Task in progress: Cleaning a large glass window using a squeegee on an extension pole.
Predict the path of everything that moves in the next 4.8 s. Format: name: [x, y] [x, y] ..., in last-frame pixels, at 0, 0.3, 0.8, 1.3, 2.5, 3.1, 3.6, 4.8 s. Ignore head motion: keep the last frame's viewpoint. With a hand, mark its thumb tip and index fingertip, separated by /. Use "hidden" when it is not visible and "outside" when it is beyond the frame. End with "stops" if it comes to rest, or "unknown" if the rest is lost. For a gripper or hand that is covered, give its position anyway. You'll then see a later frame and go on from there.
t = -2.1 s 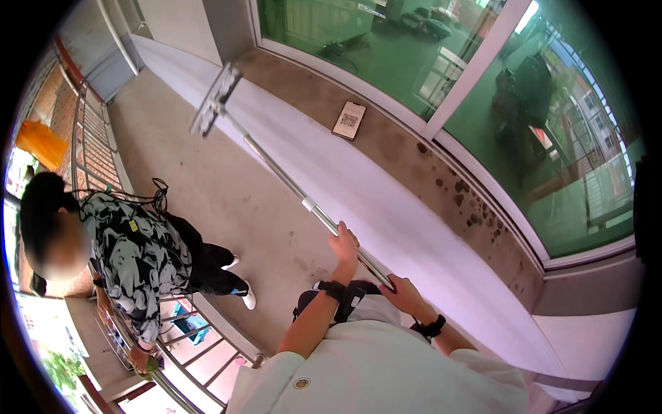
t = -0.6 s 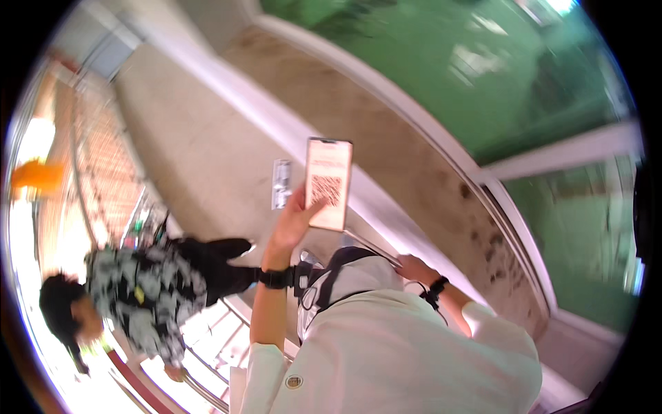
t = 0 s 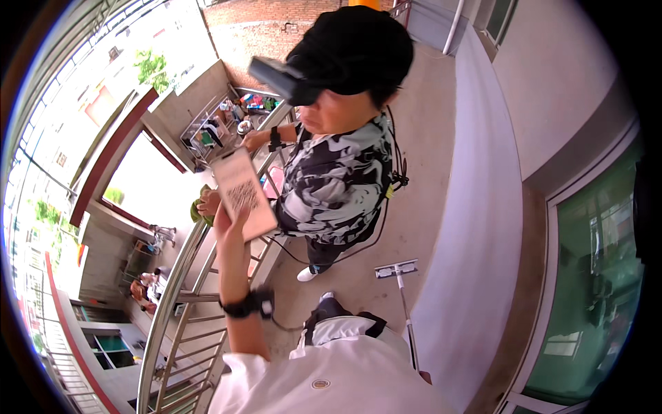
squeegee on metal extension pole: [407, 314] [400, 311] [402, 312] [405, 313] [400, 311] [414, 307] [420, 319] [400, 346]
smartphone showing a QR code: [244, 195] [280, 161] [282, 154] [282, 156] [242, 188] [245, 345] [238, 347] [497, 309]
left hand: [244, 203]/[239, 188] [282, 165]/[281, 156] [271, 158]/[280, 150] [264, 157]/[279, 147] [223, 197]/[234, 183] [253, 374]/[233, 361] [248, 367]/[233, 351] [503, 313]/[493, 310]
right hand: [405, 375]/[406, 378] [408, 371]/[410, 375] [410, 370]/[413, 375] [410, 367]/[413, 373] [410, 362]/[413, 366] [442, 348]/[447, 352] [430, 362]/[431, 367] [373, 386]/[374, 384]

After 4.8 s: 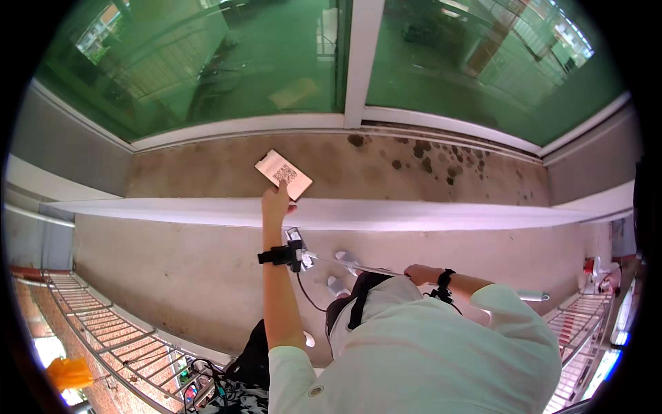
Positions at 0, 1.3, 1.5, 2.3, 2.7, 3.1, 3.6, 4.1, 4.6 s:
squeegee on metal extension pole: [357, 267] [402, 308] [403, 306] [416, 306] [423, 299] [367, 304] [274, 300] [313, 111] [287, 18]
smartphone showing a QR code: [283, 175] [264, 170] [268, 174] [469, 178] [474, 182] stops
left hand: [284, 179]/[286, 189] [287, 168]/[248, 162] [287, 175]/[255, 167] [486, 198]/[477, 168] [470, 221]/[465, 206] [350, 305]/[348, 305] [317, 306]/[314, 298] [436, 266]/[429, 245] [422, 166]/[401, 141]
right hand: [408, 280]/[406, 276] [437, 341]/[437, 339] [437, 342]/[438, 342] [447, 339]/[446, 338] [462, 323]/[462, 320] [447, 316]/[446, 310] [441, 322]/[438, 309] [445, 314]/[448, 314] [428, 287]/[433, 291]

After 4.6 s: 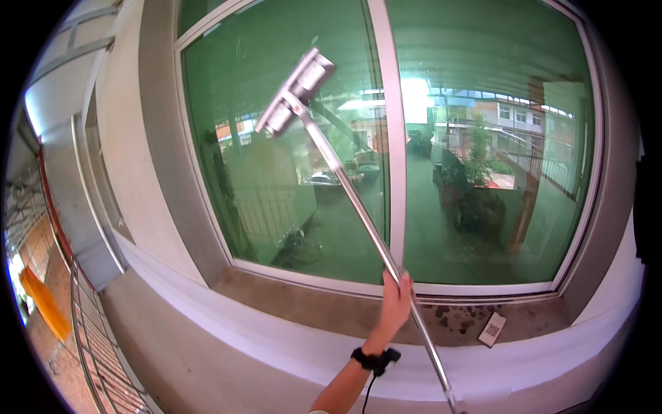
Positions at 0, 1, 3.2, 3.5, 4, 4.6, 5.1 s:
squeegee on metal extension pole: [369, 223] [286, 151] [263, 200] [288, 268] [255, 196] [273, 274] [230, 170]
left hand: [407, 275]/[402, 269] [312, 211]/[293, 196] [219, 260]/[224, 260] [214, 344]/[218, 348] [217, 255]/[219, 257] [210, 352]/[214, 356] [201, 214]/[202, 214]
right hand: outside [346, 338]/[351, 343] [239, 353]/[240, 361] [217, 407]/[219, 412] [232, 343]/[236, 351] [222, 412]/outside [227, 317]/[227, 323]

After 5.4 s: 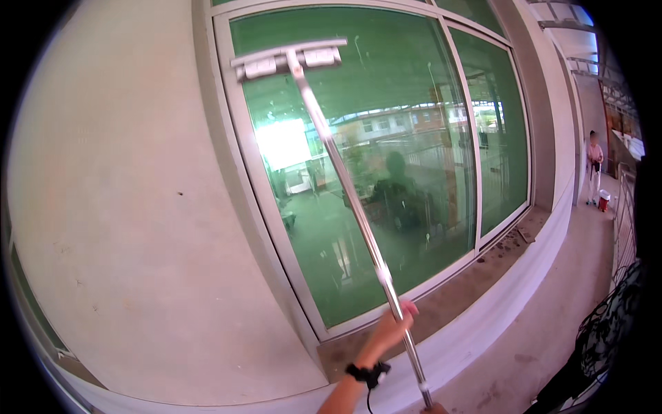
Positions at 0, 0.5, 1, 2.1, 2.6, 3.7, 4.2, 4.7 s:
squeegee on metal extension pole: [364, 228] [376, 256] [376, 208] [381, 198] [376, 224] [355, 192] [436, 194] [451, 152]
left hand: [411, 312]/[413, 311] [437, 360]/[436, 357] [413, 290]/[405, 288] [414, 266]/[410, 266] [420, 333]/[417, 333] [391, 253]/[390, 252] [471, 255]/[468, 257] [479, 191]/[475, 196]
right hand: [419, 412]/outside outside [434, 406]/[437, 408] [427, 388]/[431, 396] outside [394, 394]/[401, 402] [456, 389]/[463, 398] [474, 332]/[476, 343]

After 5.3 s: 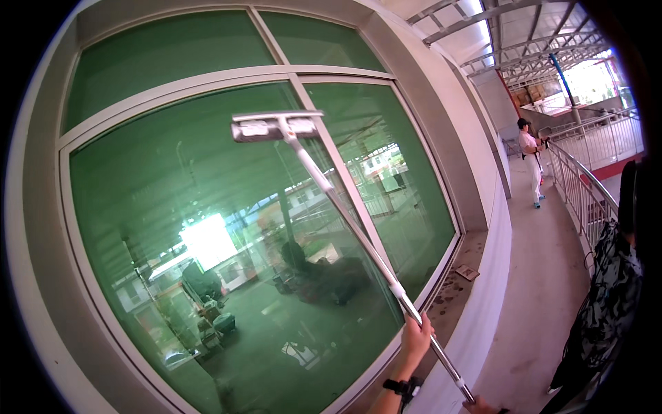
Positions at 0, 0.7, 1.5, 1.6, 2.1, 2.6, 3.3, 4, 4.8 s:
squeegee on metal extension pole: [370, 248] [361, 261] [385, 307] [380, 322] [365, 306] [384, 315] [371, 362] outside outside
left hand: [428, 313]/[423, 315] [431, 313]/[428, 318] [464, 340]/[462, 345] [476, 360]/[474, 364] [449, 334]/[446, 336] [466, 350]/[463, 350] outside unknown
right hand: [462, 403]/[470, 404] [460, 407]/[464, 407] [494, 413]/outside outside [478, 410]/[484, 412] outside unknown

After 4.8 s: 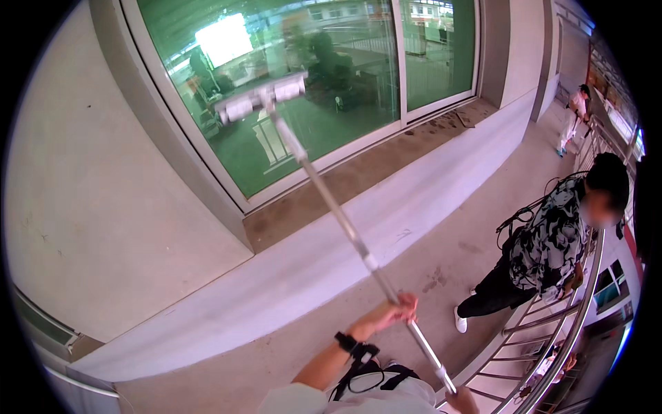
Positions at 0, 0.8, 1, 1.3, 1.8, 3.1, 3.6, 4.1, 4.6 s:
squeegee on metal extension pole: [350, 231] [335, 192] [327, 196] [348, 240] [334, 225] [359, 248] [359, 225] [385, 257] [412, 252]
left hand: [413, 308]/[414, 305] [374, 257]/[374, 256] [360, 261]/[360, 258] [390, 337]/[393, 335] [390, 316]/[392, 317] [411, 302]/[416, 299] [403, 261]/[404, 256] [442, 290]/[442, 289] [486, 285]/[483, 288]
right hand: [449, 388]/[454, 390] [420, 362]/[428, 367] [410, 366]/[417, 369] [427, 413]/outside [434, 390]/[435, 390] [458, 399]/[459, 400] [450, 370]/[454, 374] [485, 393]/[485, 395] [525, 408]/[525, 410]

